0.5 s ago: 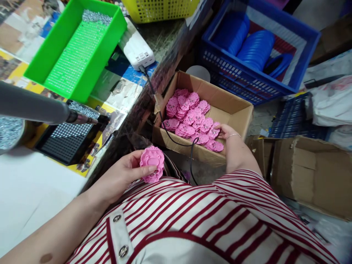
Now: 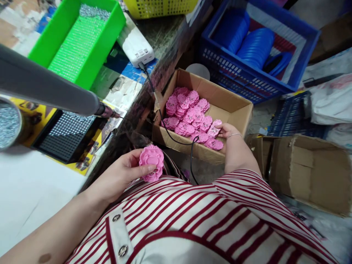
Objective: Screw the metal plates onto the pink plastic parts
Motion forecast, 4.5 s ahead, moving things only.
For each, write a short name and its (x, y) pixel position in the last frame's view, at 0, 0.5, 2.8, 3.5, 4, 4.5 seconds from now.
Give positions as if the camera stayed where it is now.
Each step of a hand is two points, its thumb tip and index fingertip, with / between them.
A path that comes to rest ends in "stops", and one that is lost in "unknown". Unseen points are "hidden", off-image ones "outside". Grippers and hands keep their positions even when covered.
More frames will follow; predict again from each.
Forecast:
first stack of pink plastic parts: (151, 163) (151, 164) outside hidden hidden hidden
second stack of pink plastic parts: (215, 128) (220, 125) outside outside outside outside
left hand: (158, 164)/(157, 157) (158, 166)/(156, 158) outside outside outside outside
right hand: (214, 122)/(213, 125) (220, 116)/(220, 119) outside outside outside outside

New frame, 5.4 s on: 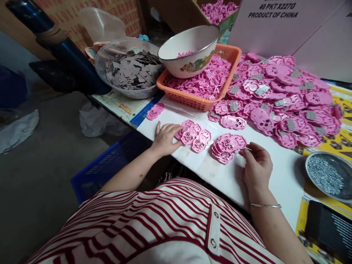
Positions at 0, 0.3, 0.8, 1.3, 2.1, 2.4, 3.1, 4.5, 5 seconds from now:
second stack of pink plastic parts: (228, 147) (228, 147) (228, 147) (228, 147) (228, 147) (228, 147) (226, 146) (209, 141) (212, 143)
pink plastic part: (184, 130) (174, 120) (162, 115) stops
pink plastic part: (191, 134) (191, 134) (191, 134) (176, 123) (172, 123) stops
pink plastic part: (201, 141) (201, 141) (201, 141) (201, 141) (203, 141) (187, 128) stops
left hand: (181, 140)/(184, 128) (174, 128)/(172, 121) (175, 129)/(173, 119) (176, 130)/(175, 123) (202, 150)/(205, 137) (187, 134)/(187, 124) (225, 145)/(224, 129) (201, 139)/(202, 127) (208, 145)/(213, 132)
right hand: (243, 148)/(249, 143) (243, 147)/(249, 143) (242, 148)/(248, 143) (241, 147)/(247, 143) (241, 149)/(246, 143) (240, 149)/(245, 143) (235, 151)/(240, 141) (200, 153)/(216, 129) (207, 154)/(219, 130)

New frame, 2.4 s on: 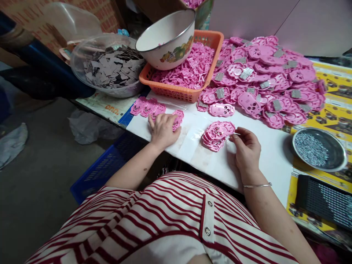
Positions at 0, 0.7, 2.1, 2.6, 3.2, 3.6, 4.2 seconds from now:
second stack of pink plastic parts: (218, 136) (218, 133) (201, 131) (204, 133) (209, 137) (198, 129) hidden
left hand: (179, 126)/(177, 116) (216, 133)/(214, 117) (193, 129)/(193, 117) (200, 134)/(204, 121) (189, 131)/(193, 118) (189, 129)/(191, 119) (188, 133)/(185, 120)
right hand: (232, 135)/(237, 128) (227, 137)/(231, 127) (194, 144)/(207, 118) (200, 144)/(209, 118) (204, 143)/(208, 119) (192, 138)/(200, 116) (196, 143)/(207, 114)

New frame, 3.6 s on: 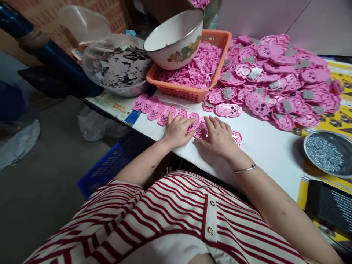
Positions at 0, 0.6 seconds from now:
right hand: (197, 138)/(205, 116) (200, 143)/(212, 115)

